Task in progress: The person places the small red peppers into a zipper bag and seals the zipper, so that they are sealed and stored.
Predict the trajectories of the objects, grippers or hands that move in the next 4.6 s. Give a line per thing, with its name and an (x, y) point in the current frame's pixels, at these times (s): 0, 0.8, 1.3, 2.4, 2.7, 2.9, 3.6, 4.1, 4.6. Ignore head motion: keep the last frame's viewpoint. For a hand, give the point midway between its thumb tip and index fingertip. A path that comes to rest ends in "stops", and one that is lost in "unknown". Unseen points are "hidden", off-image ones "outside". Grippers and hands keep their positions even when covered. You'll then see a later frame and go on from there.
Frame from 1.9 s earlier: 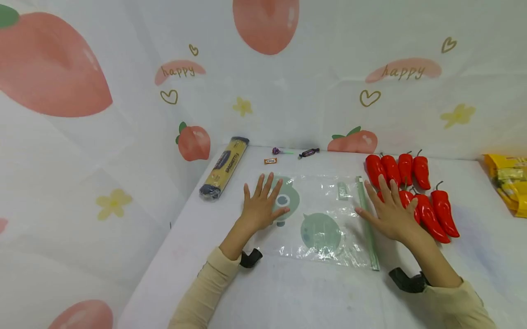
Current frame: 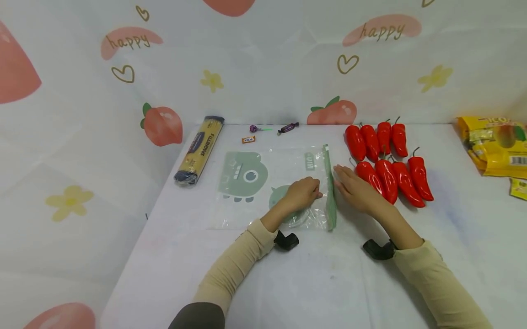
small red pepper: (370, 178) (370, 178) (370, 178) (351, 174) (332, 174) (317, 180) (306, 194) stops
small red pepper: (387, 180) (387, 180) (387, 180) (387, 180) (387, 180) (387, 180) (387, 180) (372, 185) (369, 179)
left hand: (318, 195) (300, 177) (300, 181) (307, 184) (308, 181) stops
right hand: (333, 178) (327, 188) (356, 156) (367, 150) (350, 158) (334, 167) (373, 153) (368, 160) (375, 152)

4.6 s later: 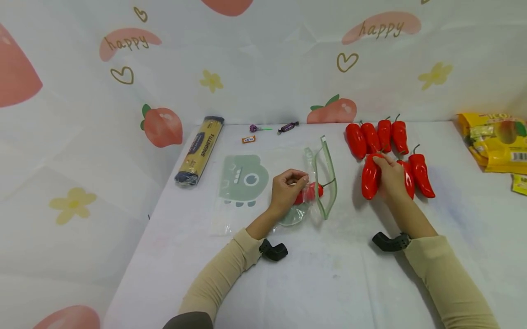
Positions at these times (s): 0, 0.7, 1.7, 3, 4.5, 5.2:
small red pepper: (371, 177) (326, 173) (280, 168) stops
small red pepper: (408, 180) (408, 180) (399, 185) (335, 167) (309, 174) (309, 174)
small red pepper: (422, 175) (422, 175) (422, 175) (422, 175) hidden (334, 176)
right hand: (376, 150) (347, 157) (403, 151) (353, 151) unknown

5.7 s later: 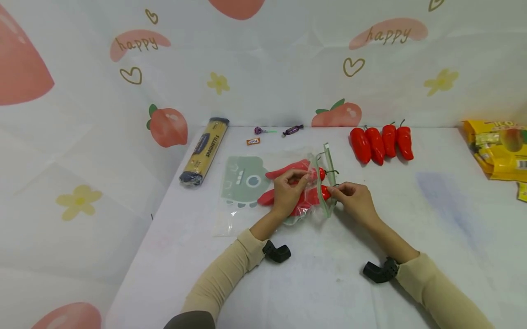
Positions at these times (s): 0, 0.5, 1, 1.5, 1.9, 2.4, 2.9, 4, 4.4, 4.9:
small red pepper: (361, 145) (361, 145) (354, 144) (358, 150) (350, 157) (346, 158) (315, 167) (322, 169) stops
small red pepper: (375, 145) (375, 145) (375, 145) (375, 145) (375, 145) (375, 145) (375, 145) (369, 144) (364, 146) (365, 157)
right hand: (332, 187) (367, 130) (356, 135) (363, 137) (366, 144) (361, 149) (333, 161) (373, 130) (368, 135) (375, 140)

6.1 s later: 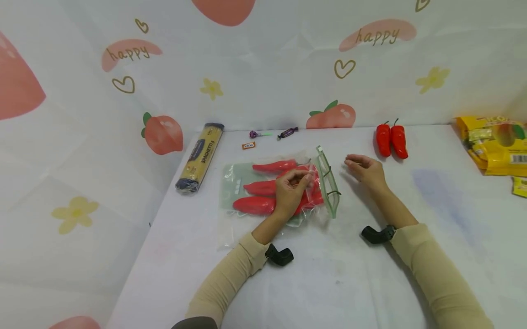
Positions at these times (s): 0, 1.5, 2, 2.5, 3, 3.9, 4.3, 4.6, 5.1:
small red pepper: (383, 140) (362, 151) (340, 168) (320, 180) (306, 185) hidden hidden hidden hidden
small red pepper: (399, 142) (399, 142) (399, 142) (399, 142) (399, 142) (397, 141) (399, 141) (392, 145) (350, 159)
right hand: (347, 158) (368, 135) (357, 150) (335, 165) (336, 163) (404, 132) (407, 132) (403, 135) (366, 142)

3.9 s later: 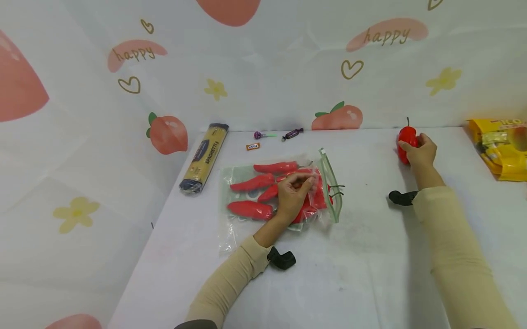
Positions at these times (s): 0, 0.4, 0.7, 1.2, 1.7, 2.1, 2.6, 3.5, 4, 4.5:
clear zipper bag with green print: (278, 197) (279, 198) (279, 198) (279, 198) (279, 198) (280, 197) (279, 198) (283, 199) (303, 195) (330, 150)
small red pepper: (406, 143) (408, 143) (400, 148) (356, 162) (337, 169) (320, 171) (306, 174) (306, 174) (311, 165) (322, 124)
left hand: (312, 178) (312, 177) (312, 178) (313, 177) (313, 178) (313, 178) (312, 177) (326, 189) (306, 121) (288, 87)
right hand: (413, 134) (416, 135) (412, 137) (372, 145) (354, 151) (337, 161) (326, 165) (327, 174) (329, 155) (345, 96)

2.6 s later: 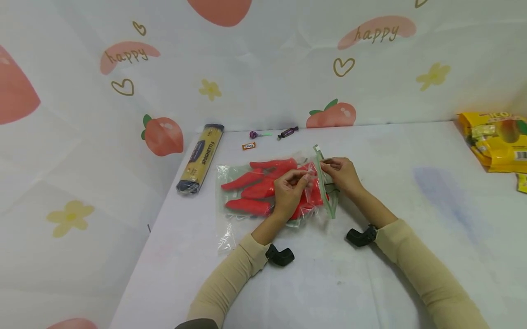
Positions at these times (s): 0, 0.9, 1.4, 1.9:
clear zipper bag with green print: (275, 196) (280, 197) (299, 192) (323, 146)
small red pepper: (301, 172) (301, 171) (306, 162) (315, 121)
left hand: (307, 174) (322, 185) (300, 120) (280, 85)
right hand: (321, 163) (322, 171) (323, 152) (337, 94)

